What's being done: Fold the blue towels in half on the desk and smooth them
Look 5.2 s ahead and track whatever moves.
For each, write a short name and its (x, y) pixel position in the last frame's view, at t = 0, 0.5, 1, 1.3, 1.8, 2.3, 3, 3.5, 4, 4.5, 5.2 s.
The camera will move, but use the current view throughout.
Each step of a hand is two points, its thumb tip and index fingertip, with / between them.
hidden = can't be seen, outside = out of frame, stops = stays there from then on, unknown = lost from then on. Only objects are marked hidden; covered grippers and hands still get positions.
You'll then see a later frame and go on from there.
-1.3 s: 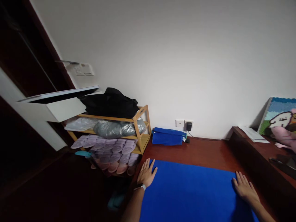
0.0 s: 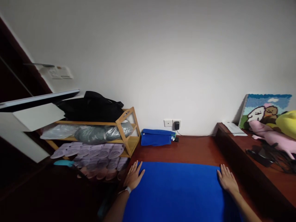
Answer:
left hand: (143, 170)/(141, 162) (134, 199)/(135, 186) (134, 202)/(135, 188) (134, 201)/(135, 188) (134, 188)/(135, 181) (143, 170)/(142, 162) stops
right hand: (218, 171)/(222, 166) (161, 199)/(162, 184) (190, 208)/(191, 191) (240, 220)/(235, 205) (220, 198)/(220, 181) (153, 175)/(156, 165) (221, 174)/(224, 167) (218, 171)/(221, 165) (146, 176)/(149, 166) (214, 172)/(218, 165) (219, 172)/(221, 166)

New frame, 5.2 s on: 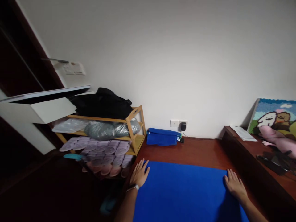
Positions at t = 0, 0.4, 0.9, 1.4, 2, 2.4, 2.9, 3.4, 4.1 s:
right hand: (226, 176)/(228, 170) (165, 172)/(166, 161) (200, 172)/(202, 164) (227, 176)/(230, 170) (180, 170)/(180, 161) (169, 175)/(170, 165) (224, 176)/(227, 169) unknown

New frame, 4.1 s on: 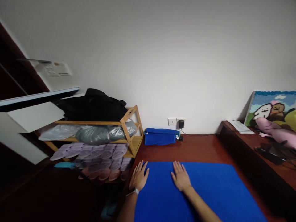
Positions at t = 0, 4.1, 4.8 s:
blue towel: (191, 187) (153, 201) outside
left hand: (148, 169)/(147, 162) outside outside/(139, 211)
right hand: (172, 173)/(172, 163) (143, 164)/(141, 165) (227, 163)/(216, 156)

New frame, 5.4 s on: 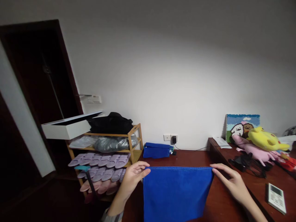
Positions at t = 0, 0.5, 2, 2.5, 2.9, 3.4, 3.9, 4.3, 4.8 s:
blue towel: (176, 194) (177, 182) (173, 198) stops
left hand: (150, 169)/(148, 166) (160, 159)/(158, 160) unknown
right hand: (213, 171)/(210, 167) (191, 157)/(190, 158) (187, 188)/(188, 180) (188, 183)/(191, 177) stops

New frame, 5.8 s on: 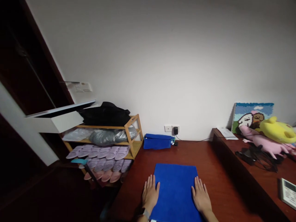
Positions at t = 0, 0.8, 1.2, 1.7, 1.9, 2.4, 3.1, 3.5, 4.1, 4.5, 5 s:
left hand: (159, 183)/(155, 175) (172, 192)/(168, 179) (159, 186)/(155, 176) (192, 210)/(190, 194) (173, 208)/(170, 192) (153, 212)/(151, 196) (150, 212)/(148, 198) outside/(194, 204) (152, 218)/(149, 202) (150, 216)/(148, 201) (177, 200)/(177, 185)
right hand: (192, 188)/(196, 179) (192, 188)/(195, 179) (194, 194)/(196, 184) (195, 203)/(196, 191) (195, 203)/(197, 191) (196, 213)/(198, 199) (195, 218)/(197, 203) (196, 220)/(196, 205) (196, 221)/(196, 207) (193, 193)/(196, 183) (192, 194)/(195, 183)

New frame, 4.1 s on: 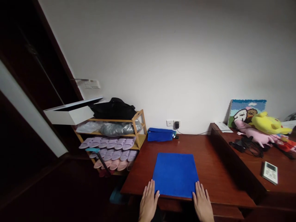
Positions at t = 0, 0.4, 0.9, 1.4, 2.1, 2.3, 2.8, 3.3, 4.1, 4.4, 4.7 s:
left hand: (157, 192)/(154, 181) (156, 192)/(154, 180) (178, 179)/(178, 168) (170, 172)/(167, 164) (161, 172)/(158, 164) (161, 171)/(158, 164) (186, 167)/(185, 160) (162, 161)/(158, 156) (163, 158)/(160, 153) (188, 162)/(188, 155) (173, 158)/(172, 152)
right hand: (193, 195)/(194, 186) (191, 175)/(193, 167) (190, 175)/(193, 168) (190, 176)/(192, 168) (189, 166)/(191, 160) (189, 166)/(191, 160) (189, 167)/(191, 161) (189, 165)/(191, 160) (188, 159)/(190, 154) stops

